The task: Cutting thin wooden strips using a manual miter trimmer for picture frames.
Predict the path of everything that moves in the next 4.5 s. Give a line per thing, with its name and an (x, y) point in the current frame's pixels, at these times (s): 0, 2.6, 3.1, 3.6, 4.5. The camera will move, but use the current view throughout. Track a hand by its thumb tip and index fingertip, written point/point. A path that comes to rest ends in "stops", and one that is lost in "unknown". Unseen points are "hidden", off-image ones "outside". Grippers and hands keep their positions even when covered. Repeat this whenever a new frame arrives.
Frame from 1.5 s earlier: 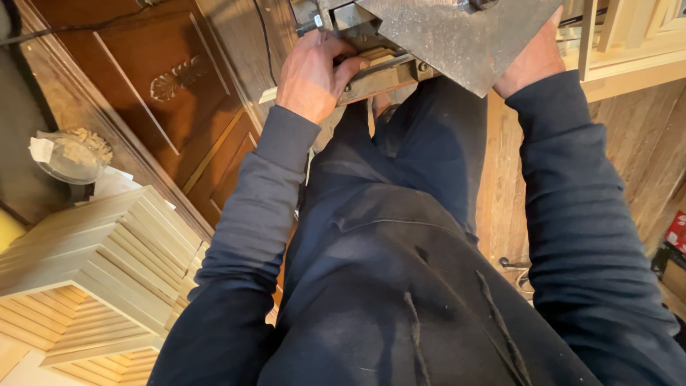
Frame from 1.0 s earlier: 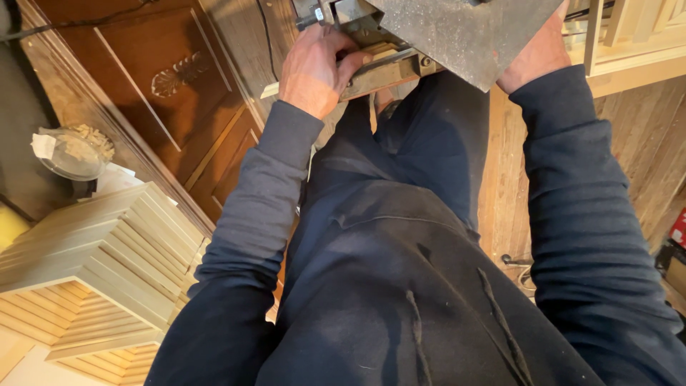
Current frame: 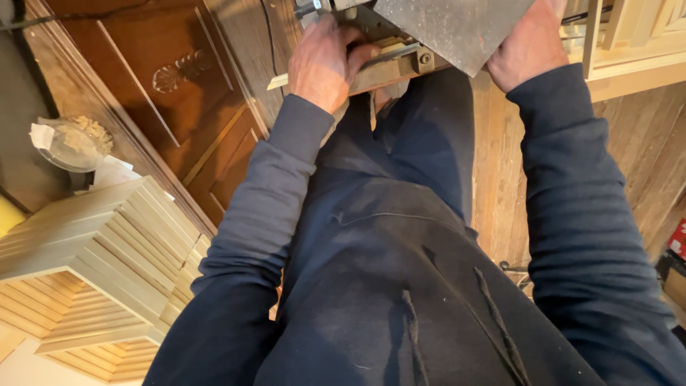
long thin wooden strip: (391, 47) (433, 32) (452, 40) (435, 44) (558, 49)
right hand: (490, 35)/(487, 18) (485, 35)/(494, 11) (475, 38)/(494, 7) (497, 36)/(500, 24) (561, 78)/(552, 61)

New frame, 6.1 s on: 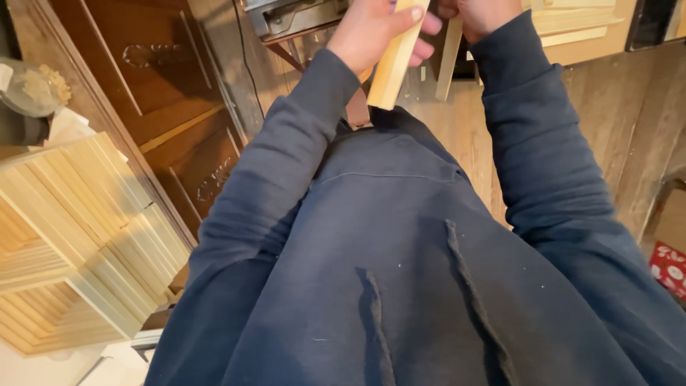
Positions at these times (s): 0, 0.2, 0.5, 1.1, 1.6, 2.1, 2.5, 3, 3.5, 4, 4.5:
short thin wooden strip: (390, 56) (372, 63) (376, 61) (405, 32) (435, 22) (439, 32) (437, 26) (436, 47) (322, 72) (280, 88) (313, 75)
short thin wooden strip: (404, 58) (386, 66) (391, 66) (418, 34) outside hidden hidden hidden hidden hidden hidden
long thin wooden strip: hidden hidden (436, 69) (489, 58) (507, 53) (525, 48) (539, 43) (472, 87) (394, 54) (414, 72) (431, 44)
left hand: (411, 11)/(427, 4) (393, 49)/(408, 34) (392, 61)/(404, 55) (420, 31)/(427, 27) (440, 15)/outside (448, 35)/(445, 19) (440, 11)/(457, 10) (454, 63)/(451, 60) (320, 55)/(333, 57) (296, 75)/(296, 83) (339, 61)/(339, 51)

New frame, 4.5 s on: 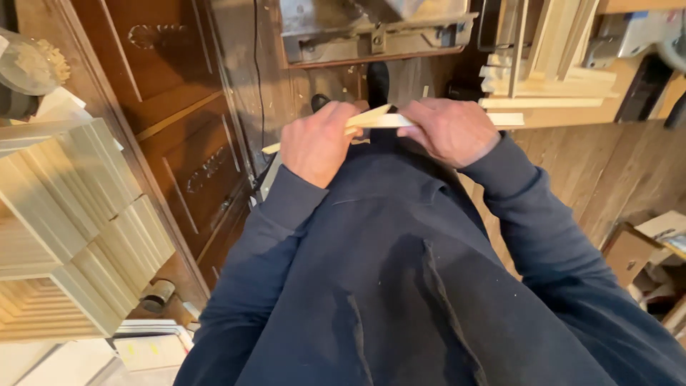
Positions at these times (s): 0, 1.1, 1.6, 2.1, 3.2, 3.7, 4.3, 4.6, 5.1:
short thin wooden strip: (327, 129) (448, 50) (466, 35) (468, 36) (467, 35) (467, 36) (474, 33) (471, 33) (463, 31)
long thin wooden strip: (439, 120) (511, 11) hidden hidden hidden hidden hidden hidden hidden
left hand: (354, 121)/(356, 112) (465, 33)/(460, 27) (471, 11)/outside (481, 20)/(477, 17) (479, 25)/(477, 19) (479, 25)/(482, 11) (484, 20)/(479, 14) (486, 21)/(480, 19) (477, 18)/(472, 16)
right hand: (401, 133)/(407, 116) (503, 6)/(508, 22) (511, 0)/(514, 16) (510, 3)/(510, 17) (500, 8)/(513, 10) (500, 8)/(515, 13) (501, 6)/(515, 17) (502, 2)/(514, 11) outside/(507, 11)

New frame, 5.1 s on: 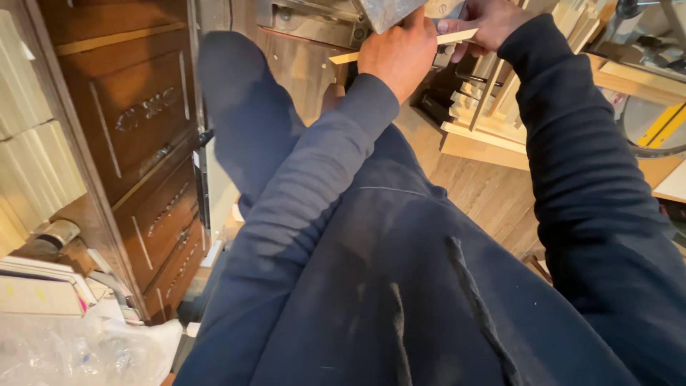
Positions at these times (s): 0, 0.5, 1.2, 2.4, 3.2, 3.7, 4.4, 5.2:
short thin wooden strip: (403, 46) (285, 130) (188, 97) (254, 220) (263, 222) stops
long thin wooden strip: hidden (459, 47) (285, 164) (335, 226) (341, 230) stops
left hand: (418, 37)/(414, 33) (305, 131)/(313, 112) (219, 139)/(231, 121) (280, 223)/(282, 215) (287, 227)/(284, 221) stops
right hand: (441, 23)/(450, 39) (483, 69)/(480, 90) (310, 173)/(306, 201) (312, 230)/(324, 215) (317, 234)/(330, 223) stops

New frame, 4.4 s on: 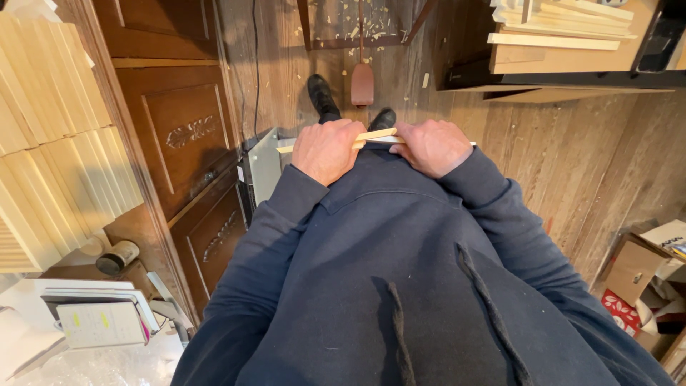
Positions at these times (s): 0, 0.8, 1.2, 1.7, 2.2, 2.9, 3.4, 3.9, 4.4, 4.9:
short thin wooden strip: (338, 140) (338, 139) (339, 139) (339, 118) (371, 61) (383, 4) (337, 12) (333, 8) outside hidden
long thin wooden strip: (416, 140) (416, 140) (417, 139) (353, 106) (427, 45) outside (379, 8) outside outside outside
small wood offcut: hidden hidden hidden hidden hidden (301, 32) (291, 41) hidden hidden hidden
left hand: (363, 141)/(358, 137) (363, 141)/(358, 137) (362, 140)/(357, 135) (359, 114)/(359, 108) (377, 89)/(376, 79) (324, 36)/(339, 48) (318, 65)/(315, 61) (303, 35)/(293, 40) outside outside
right hand: (393, 150)/(404, 136) (392, 148)/(402, 137) (392, 147)/(400, 134) (395, 118)/(403, 104) (378, 54)/(360, 51) outside outside outside outside outside

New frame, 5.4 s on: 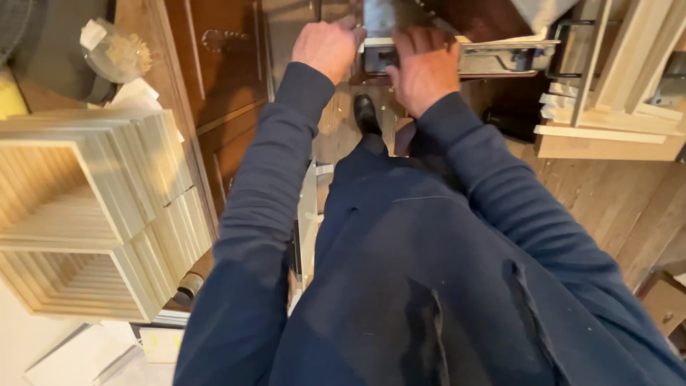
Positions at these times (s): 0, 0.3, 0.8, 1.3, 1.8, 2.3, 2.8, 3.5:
long thin wooden strip: (423, 42) (388, 41) (376, 45) (370, 49) (368, 49) (365, 49) (362, 48) (356, 45)
small wood offcut: hidden (276, 52) (300, 63) (301, 62) (300, 64) (299, 62) (292, 63) (283, 67)
left hand: (353, 40)/(356, 34) (304, 50)/(292, 22) (320, 57)/(317, 46) (320, 56)/(318, 48) (316, 57)/(315, 49) (317, 57)/(316, 50) (307, 56)/(306, 50) (285, 54)/(287, 41)
right hand: (390, 72)/(398, 34) (388, 68)/(384, 36) (380, 72)/(370, 44) (372, 73)/(361, 50) (367, 74)/(355, 51) (369, 76)/(356, 49) (365, 77)/(352, 46) (375, 76)/(365, 43)

